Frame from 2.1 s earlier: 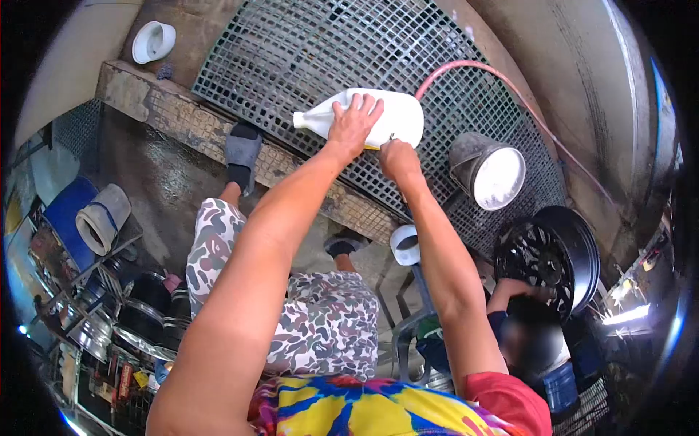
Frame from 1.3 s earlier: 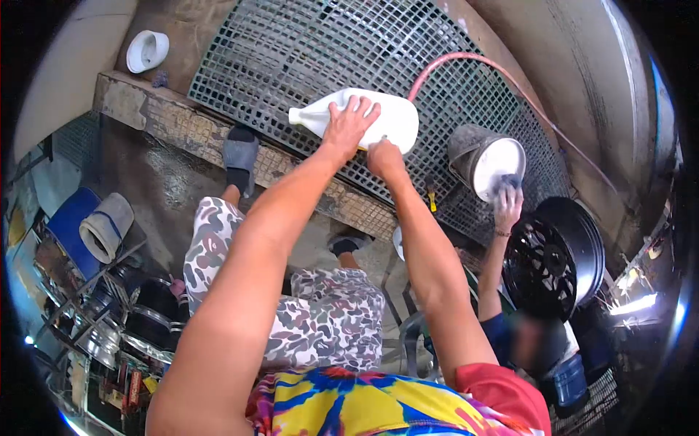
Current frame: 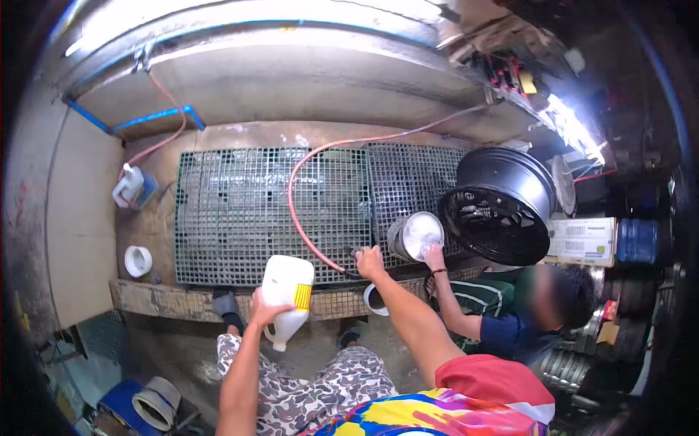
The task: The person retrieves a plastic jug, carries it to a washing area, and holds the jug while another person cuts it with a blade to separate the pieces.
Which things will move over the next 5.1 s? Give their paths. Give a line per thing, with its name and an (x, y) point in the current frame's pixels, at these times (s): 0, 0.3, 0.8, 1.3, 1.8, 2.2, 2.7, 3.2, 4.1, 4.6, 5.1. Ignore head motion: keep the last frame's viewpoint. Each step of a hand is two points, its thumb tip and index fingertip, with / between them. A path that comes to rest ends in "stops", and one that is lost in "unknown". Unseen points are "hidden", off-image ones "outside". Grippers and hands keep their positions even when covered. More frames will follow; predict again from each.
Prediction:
white plastic jug with yellow label: (287, 296) (302, 308) (347, 311) (394, 314) (319, 308) (293, 265) (309, 273) (304, 267) (359, 260) (360, 255) (365, 260)
small thin metal blade: (352, 252) (366, 249) hidden hidden hidden hidden hidden hidden hidden hidden hidden
left hand: (292, 307)/(271, 289) (307, 321)/(284, 299) (344, 325)/(319, 296) (381, 326)/(360, 295) (315, 307)/(278, 291) (283, 275)/(268, 254) (300, 288)/(279, 263) (296, 284)/(277, 272) (354, 261)/(333, 264) (351, 263)/(324, 248) (346, 265)/(318, 243)
right hand: (358, 253)/(362, 252) (368, 258)/(374, 252) (396, 295)/(397, 293) (418, 378)/(417, 380) (393, 408)/(389, 410) outside (369, 425)/(366, 426) (409, 317)/(413, 316) (376, 394)/(378, 398) (353, 433)/outside outside

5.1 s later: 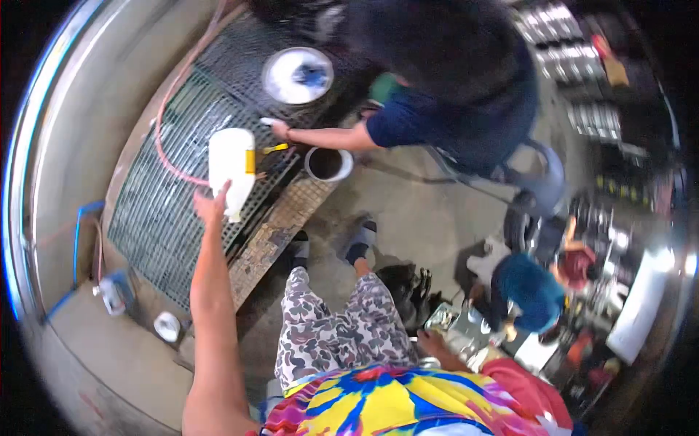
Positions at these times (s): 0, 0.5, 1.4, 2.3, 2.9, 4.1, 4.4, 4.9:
left hand: (229, 185)/(197, 191) (228, 304)/(223, 314) (590, 254)/(586, 253) (591, 280)/(589, 277) (585, 298)/(584, 295) (531, 363)/(529, 358) (524, 357)/(523, 352) (520, 353)/(519, 347)
right hand: (418, 333)/(422, 338) (401, 372)/(399, 378) (480, 342)/(473, 343) (511, 326)/(505, 326) (499, 295)/(492, 296) (485, 364)/(481, 363) (446, 346)/(443, 343) (479, 370)/(475, 369)

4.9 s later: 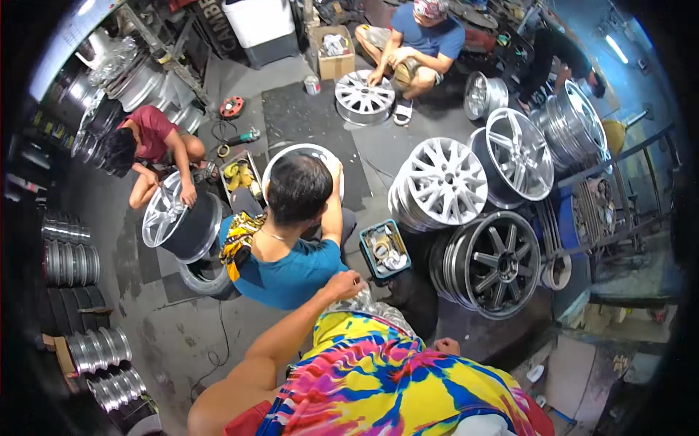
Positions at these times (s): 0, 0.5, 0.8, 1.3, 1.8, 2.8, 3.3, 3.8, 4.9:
left hand: (364, 285)/(358, 285) (396, 238)/(391, 239) (401, 160)/(397, 160) (333, 88)/(328, 93) (320, 78)/(316, 84) (293, 16)/(293, 20) (203, 63)/(203, 66) (211, 52)/(214, 54) (197, 45)/(198, 46)
right hand: (437, 343)/(438, 344) (436, 337)/(436, 340) (440, 318)/(439, 321) (444, 169)/(442, 174) (417, 120)/(418, 124) (364, 55)/(366, 57) (246, 25)/(249, 26) (184, 38)/(184, 38) (169, 38)/(166, 36)

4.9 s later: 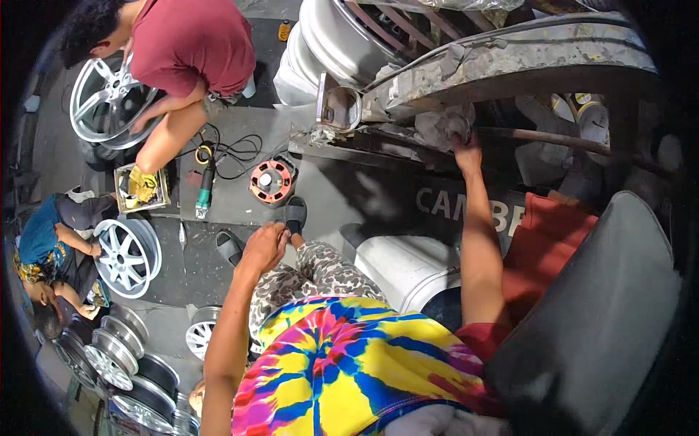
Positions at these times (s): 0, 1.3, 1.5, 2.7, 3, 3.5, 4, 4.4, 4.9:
crumpled clear plastic bag: (443, 126) (401, 210) (409, 205) (424, 131) (401, 140) (394, 137) (399, 136) (399, 136) hidden
left hand: (286, 235)/(283, 235) (387, 202)/(397, 190) (394, 200)/(404, 189) (402, 134)/(397, 128) (406, 162)/(400, 150) (364, 197)/(364, 183) (237, 278)/(233, 270) (235, 274)/(231, 270) (234, 278)/(233, 276)
right hand: (453, 134)/(471, 127) (405, 129)/(414, 112) (397, 130)/(404, 103) (444, 126)/(445, 121) (421, 129)/(422, 120) (404, 122)/(401, 113) (380, 168)/(383, 160) (262, 207)/(263, 203) (277, 140)/(278, 140)

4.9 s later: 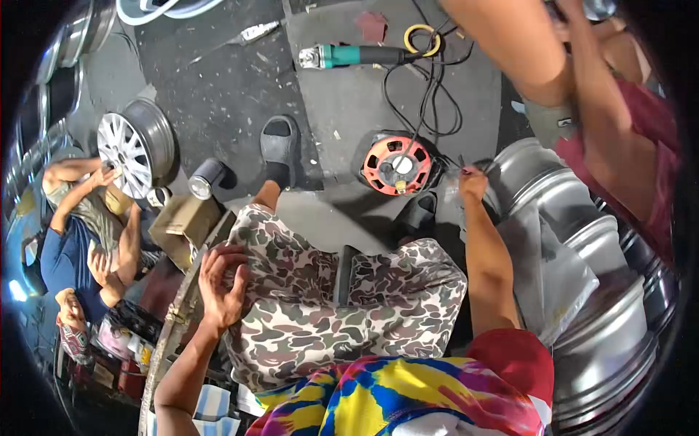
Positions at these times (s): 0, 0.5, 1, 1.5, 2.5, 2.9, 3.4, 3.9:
small knife with silver blade: hidden (463, 164) (430, 167) (244, 194) hidden hidden hidden hidden
left hand: (242, 270)/(241, 261) (245, 247)/(242, 234) (225, 258)/(220, 249) (191, 271)/(193, 255) unknown
right hand: (464, 171)/(465, 172) (461, 165)/(469, 162) (469, 165)/(473, 164) (246, 186)/(262, 141) unknown

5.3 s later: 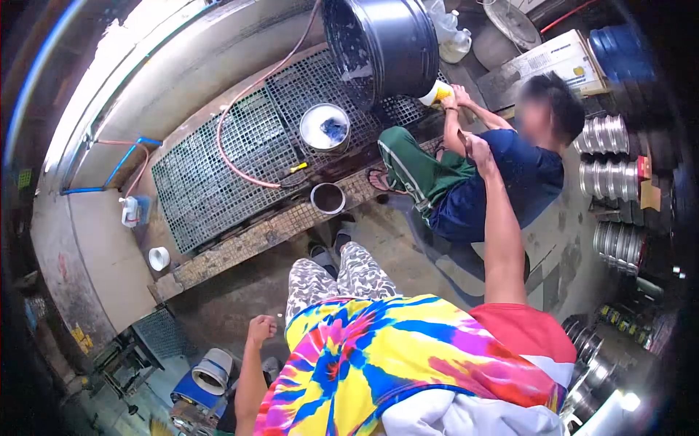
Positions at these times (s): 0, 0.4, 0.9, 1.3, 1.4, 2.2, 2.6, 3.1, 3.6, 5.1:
small knife with silver blade: (464, 134) (451, 128) (423, 131) (368, 218) (369, 218) (367, 200) (366, 193) (372, 204) (322, 212) hidden
left hand: (270, 316)/(273, 318) (269, 263)/(273, 265) (277, 285)/(281, 288) (277, 270)/(281, 273) (278, 274)/(282, 277) (282, 288)/(285, 290) (277, 299)/(281, 300) (211, 308)/(215, 308) (210, 269)/(215, 270) (237, 270)/(243, 270)
right hand: (469, 138)/(468, 146) (453, 124)/(451, 127) (427, 142)/(426, 139) (376, 218)/(373, 214) (377, 218)/(373, 215) (370, 201)/(370, 200) (368, 192)/(366, 191) (376, 213)/(382, 214) (324, 216)/(332, 215) (378, 230)/(383, 230)

